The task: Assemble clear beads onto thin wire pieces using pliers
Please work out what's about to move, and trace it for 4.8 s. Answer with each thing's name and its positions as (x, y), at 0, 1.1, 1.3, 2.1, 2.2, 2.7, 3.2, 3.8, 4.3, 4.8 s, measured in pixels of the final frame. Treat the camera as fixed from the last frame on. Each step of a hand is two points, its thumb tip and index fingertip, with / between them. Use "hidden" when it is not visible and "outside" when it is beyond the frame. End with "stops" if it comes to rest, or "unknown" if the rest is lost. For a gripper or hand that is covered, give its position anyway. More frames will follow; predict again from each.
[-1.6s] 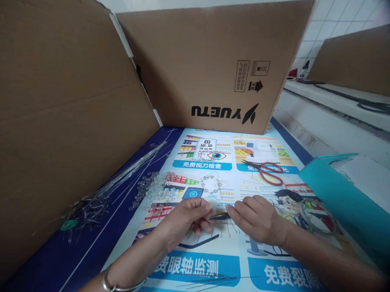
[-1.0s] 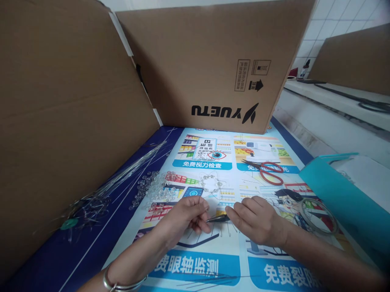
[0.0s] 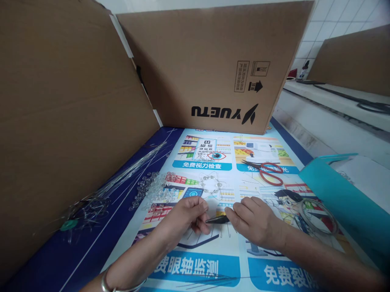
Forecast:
needle-nose pliers with yellow-black handles: (222, 219) (228, 226) (227, 224) (219, 224) (218, 225) (216, 226) (217, 226) (218, 228) (220, 230) (221, 227)
thin bent wire piece: (205, 215) (211, 221) (209, 218) (206, 215) (207, 215) (208, 218) stops
left hand: (209, 201)/(206, 215) (215, 212)/(213, 220) (213, 210)/(210, 218) (210, 202)/(208, 214) (210, 201)/(208, 215) (211, 204)/(209, 216) (212, 204)/(209, 216) (214, 206)/(209, 216) (214, 209)/(211, 221) (211, 207)/(210, 218)
right hand: (236, 219)/(227, 213) (240, 233)/(248, 238) (237, 232)/(237, 233) (232, 226)/(225, 217) (233, 226)/(224, 218) (231, 230)/(223, 220) (230, 230)/(222, 222) (231, 229)/(227, 227) (228, 237)/(231, 238) (229, 233)/(230, 235)

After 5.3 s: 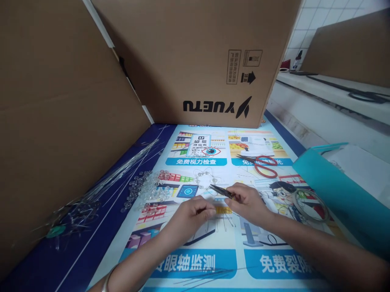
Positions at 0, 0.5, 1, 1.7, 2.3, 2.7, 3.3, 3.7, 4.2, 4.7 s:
needle-nose pliers with yellow-black handles: (225, 192) (225, 194) (224, 195) (222, 196) (222, 197) (222, 201) (221, 203) (223, 207) (222, 205) (228, 198)
thin bent wire piece: (214, 211) (198, 216) (197, 212) (195, 206) (195, 206) (199, 205) (197, 204) (200, 204) (201, 206) (205, 208)
left hand: (214, 210)/(216, 217) (194, 219)/(191, 224) (190, 217)/(189, 222) (191, 211)/(189, 210) (190, 207)/(187, 211) (192, 207)/(191, 211) (189, 207)/(187, 211) (190, 204)/(190, 208) (195, 207)/(197, 211) (201, 210)/(200, 211)
right hand: (228, 201)/(225, 196) (228, 202)/(224, 197) (227, 204)/(224, 197) (227, 205)/(222, 198) (226, 206)/(222, 197) (227, 209)/(222, 201) (227, 211)/(222, 203) (230, 216)/(227, 215) (228, 213)/(231, 218) (235, 205)/(235, 208)

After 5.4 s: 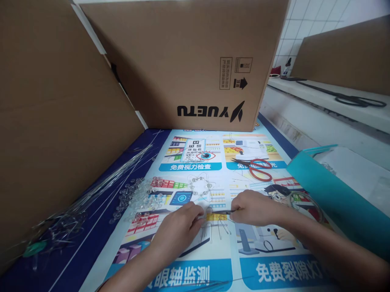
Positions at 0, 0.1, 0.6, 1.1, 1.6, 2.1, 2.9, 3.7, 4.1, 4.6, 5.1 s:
needle-nose pliers with yellow-black handles: (227, 212) (226, 211) (224, 210) (219, 212) (215, 209) (214, 218) (212, 220) (215, 225) (215, 215) (204, 230) (203, 230)
thin bent wire piece: (208, 213) (208, 213) (207, 209) (202, 209) (191, 209) (193, 214) (193, 216) (197, 218) (193, 215) (193, 219) (193, 220)
left hand: (201, 218)/(202, 218) (201, 218)/(203, 217) (201, 215)/(203, 210) (200, 204)/(203, 202) (193, 198)/(192, 208) (193, 200)/(192, 214) (195, 201)/(193, 216) (199, 207)/(196, 217) (194, 202)/(192, 215) (196, 205)/(196, 218) (197, 206)/(196, 218)
right hand: (237, 215)/(244, 221) (236, 215)/(242, 220) (233, 214)/(242, 218) (227, 218)/(236, 224) (224, 214)/(221, 207) (226, 218)/(218, 212) (226, 220)/(217, 215) (228, 231)/(237, 234) (224, 220)/(222, 217) (219, 232)/(211, 224) (218, 232)/(209, 224)

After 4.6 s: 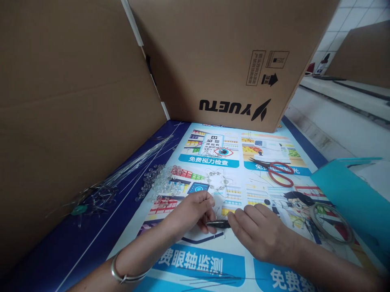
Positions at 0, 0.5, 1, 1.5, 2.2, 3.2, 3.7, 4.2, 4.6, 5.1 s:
needle-nose pliers with yellow-black handles: (224, 224) (222, 224) (225, 225) (228, 227) (235, 210) (235, 206) (245, 188) (249, 182) (243, 178) (249, 180)
thin bent wire piece: (213, 212) (213, 213) (215, 212) (217, 215) (216, 204) (219, 209) (207, 187) (223, 171) (208, 174) (215, 179)
left hand: (217, 198)/(215, 211) (217, 199)/(215, 211) (218, 198)/(215, 209) (220, 203)/(218, 213) (218, 199)/(218, 203) (221, 204)/(219, 212) (207, 185)/(207, 189) (218, 176)/(225, 170) (206, 175)/(202, 177) (222, 180)/(227, 182)
right hand: (238, 229)/(230, 220) (237, 229)/(228, 219) (235, 229)/(234, 230) (235, 232)/(240, 235) (244, 218)/(240, 218) (241, 214)/(243, 218) (247, 195)/(250, 201) (251, 188)/(252, 194) (246, 184)/(245, 188) (251, 186)/(249, 190)

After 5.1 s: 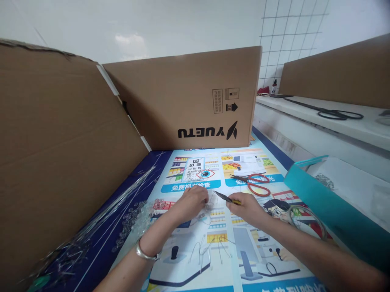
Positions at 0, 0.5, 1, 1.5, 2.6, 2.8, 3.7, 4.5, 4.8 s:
thin bent wire piece: (196, 204) (204, 208) (200, 208) (203, 211) (209, 210) stops
ring of clear beads: (202, 205) (201, 219) (208, 213) (213, 214) (215, 215) (216, 218) (218, 219) (218, 220) (218, 222)
left hand: (203, 203)/(208, 204) (203, 208)/(203, 210) (203, 200)/(201, 205) (204, 202)/(203, 208) (210, 206)/(210, 207) (211, 208)/(210, 210) (213, 209)/(215, 210) (210, 206)/(212, 213) (209, 205)/(211, 213)
right hand: (229, 203)/(229, 207) (228, 207)/(230, 210) (231, 205)/(228, 201) (232, 204)/(228, 200) (234, 202)/(230, 196) (233, 201)/(231, 198) (233, 205)/(230, 201) stops

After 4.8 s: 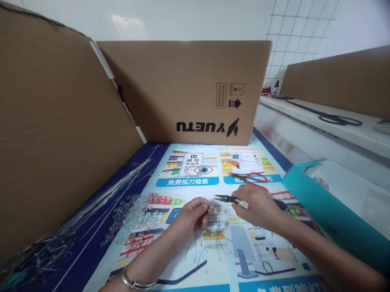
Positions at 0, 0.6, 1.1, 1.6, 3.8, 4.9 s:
needle-nose pliers with yellow-black handles: (229, 199) (228, 201) (224, 209) (224, 210) (226, 214) (225, 217)
ring of clear beads: (216, 220) (214, 224) (215, 224) (216, 223) hidden (212, 230)
right hand: (235, 204)/(233, 199) (235, 204)/(235, 204) (234, 211)/(235, 212) (234, 214)/(234, 214) (234, 220)/(236, 220) (235, 221)/(237, 220)

